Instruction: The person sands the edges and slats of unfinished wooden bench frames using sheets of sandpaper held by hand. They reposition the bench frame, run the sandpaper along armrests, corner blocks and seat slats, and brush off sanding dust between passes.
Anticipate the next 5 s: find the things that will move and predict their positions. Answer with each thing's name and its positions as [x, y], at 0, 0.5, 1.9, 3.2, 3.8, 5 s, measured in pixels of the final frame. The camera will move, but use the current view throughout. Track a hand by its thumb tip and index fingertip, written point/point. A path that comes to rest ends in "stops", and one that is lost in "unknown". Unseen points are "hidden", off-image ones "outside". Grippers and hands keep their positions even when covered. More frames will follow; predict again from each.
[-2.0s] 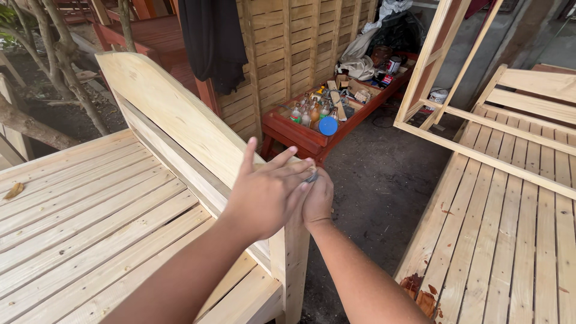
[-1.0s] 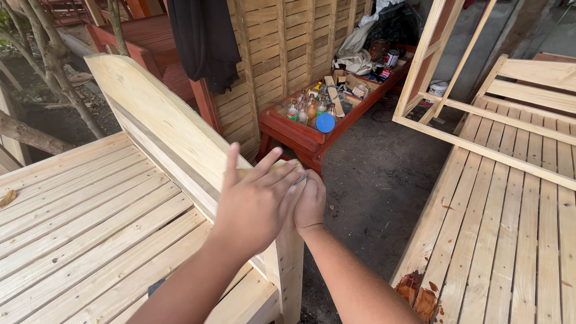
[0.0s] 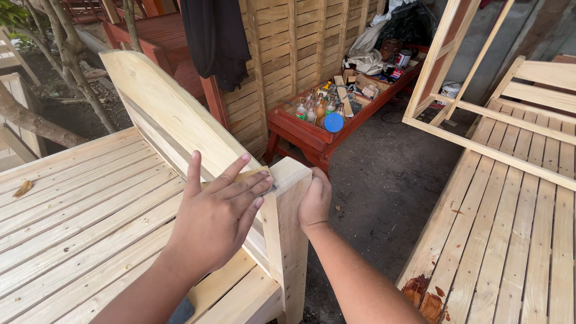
folded sandpaper sheet, dark grey with tan backing: [257, 178] [284, 180] [283, 169] [309, 165] [269, 181] [262, 147]
left hand: [265, 198]/[276, 178] [280, 195]/[294, 174] [296, 198]/[305, 177] [299, 188]/[308, 168] [279, 198]/[291, 172] [262, 159]/[254, 168]
right hand: [314, 175]/[299, 177] [317, 177]/[302, 178] [312, 178]/[297, 179] [310, 178]/[295, 171] [296, 176]/[281, 178] [269, 176]/[249, 175]

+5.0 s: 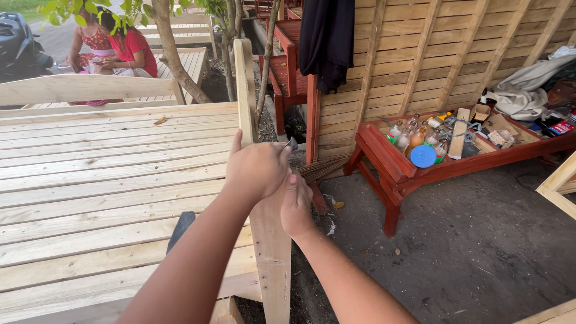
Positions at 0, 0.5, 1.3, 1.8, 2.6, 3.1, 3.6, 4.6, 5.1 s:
folded sandpaper sheet, dark grey with tan backing: [290, 146] [333, 163] [277, 142] [273, 149] [277, 142] [290, 155] [269, 148] [274, 148] [250, 142]
left hand: [282, 155]/[280, 162] [317, 160]/[317, 171] [248, 135]/[236, 129] [246, 136]/[235, 127] [246, 135]/[236, 127] [247, 134]/[236, 126] [229, 131]/[238, 128] [245, 184]/[253, 176] [247, 187]/[254, 178]
right hand: [294, 175]/[283, 168] [302, 206]/[298, 184] [276, 143]/[270, 138] [281, 148]/[267, 131] [292, 151]/[279, 152] [300, 162]/[285, 156] [275, 152]/[270, 145] [258, 155]/[267, 163] [248, 153]/[258, 136]

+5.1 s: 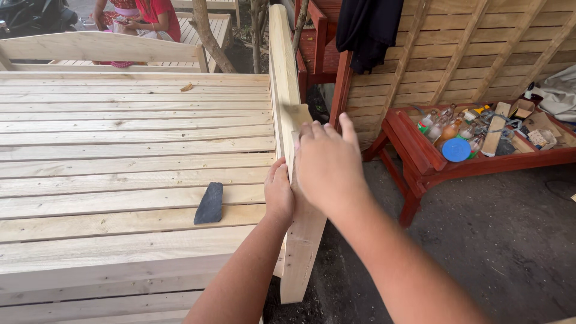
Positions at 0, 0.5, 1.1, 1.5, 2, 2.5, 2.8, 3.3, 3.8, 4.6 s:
folded sandpaper sheet, dark grey with tan backing: [298, 118] [284, 122] [280, 119] [286, 134] [298, 118] [296, 115] [295, 115] [292, 129] [317, 132] [346, 159]
left hand: [281, 164]/[287, 156] [281, 164]/[287, 155] [282, 167]/[278, 158] [265, 146]/[262, 135] [301, 138]/[309, 115] [290, 131]/[302, 115] [281, 135]/[292, 116] [292, 139]/[307, 135] [310, 148]/[331, 134] [341, 175]/[362, 164]
right hand: [297, 129]/[305, 113] [296, 143]/[297, 125] [289, 137]/[293, 114] [318, 148]/[319, 113] [339, 134]/[325, 149] [337, 136]/[321, 149] [336, 136]/[322, 151] [350, 139]/[325, 142] [349, 160]/[362, 143] [303, 170]/[363, 161]

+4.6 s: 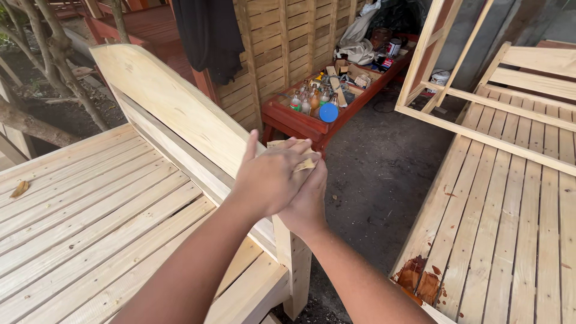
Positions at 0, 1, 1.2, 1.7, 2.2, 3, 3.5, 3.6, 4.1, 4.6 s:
folded sandpaper sheet, dark grey with tan backing: [297, 157] [305, 157] [315, 152] [314, 150] [301, 160] [299, 163] [291, 169] [307, 155] [286, 175] [284, 173]
left hand: [303, 172]/[311, 154] [302, 168]/[303, 141] [302, 162]/[306, 139] [300, 163]/[307, 150] [309, 166]/[302, 138] [301, 174]/[305, 142] [277, 195]/[292, 164] [296, 177]/[306, 155] [267, 204]/[291, 175] [265, 208]/[286, 175]
right hand: [262, 189]/[308, 152] [271, 197]/[294, 168] [266, 195]/[278, 174] [261, 199]/[278, 174] [264, 197]/[300, 166] [264, 197]/[292, 161] [264, 195]/[300, 165] [263, 201]/[292, 165] [263, 202]/[300, 171] [261, 199]/[299, 170]

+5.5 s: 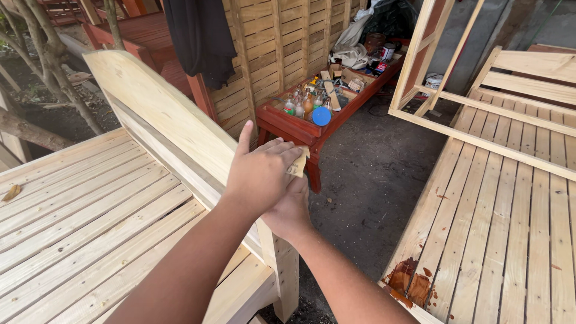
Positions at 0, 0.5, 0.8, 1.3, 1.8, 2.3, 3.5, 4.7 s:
folded sandpaper sheet, dark grey with tan backing: [297, 162] [239, 185] [281, 151] [225, 181] [251, 243] [257, 243] [232, 206] [239, 214]
left hand: [286, 171]/[298, 152] [240, 207]/[240, 172] [276, 159]/[282, 140] [215, 215]/[224, 176] [253, 237]/[235, 223] [251, 235]/[236, 221] [235, 204]/[233, 203] [231, 200]/[245, 199]
right hand: [249, 204]/[274, 165] [264, 203]/[287, 172] [306, 162]/[277, 175] [277, 152]/[256, 156] [261, 166]/[249, 160] [266, 160]/[255, 153] [282, 154]/[269, 150] [286, 151]/[271, 145]

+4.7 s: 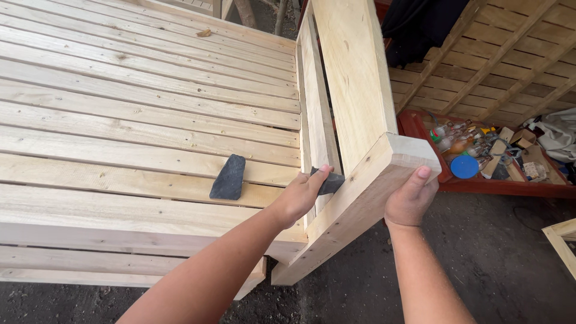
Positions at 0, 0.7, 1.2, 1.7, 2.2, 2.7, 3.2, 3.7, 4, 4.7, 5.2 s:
folded sandpaper sheet, dark grey with tan backing: [328, 181] [328, 181] [331, 173] [328, 181] [331, 172] [325, 184] [305, 176] [336, 180] [335, 184] [333, 181] [331, 178]
left hand: [334, 165]/[342, 174] [336, 168]/[340, 176] [335, 167]/[333, 182] [335, 169]/[336, 186] [332, 168]/[329, 183] [330, 172]/[334, 170] [296, 164]/[293, 168] [338, 182]/[340, 181] [338, 186]/[342, 170] [335, 184]/[341, 170] [331, 186]/[338, 193]
right hand: [426, 169]/[410, 152] [423, 170]/[407, 155] [422, 171]/[407, 155] [424, 171]/[413, 151] [423, 168]/[410, 151] [424, 168]/[411, 151] [426, 167]/[412, 150] [427, 167]/[409, 149] [426, 165]/[410, 149] [418, 164]/[406, 148] [414, 166]/[403, 152]

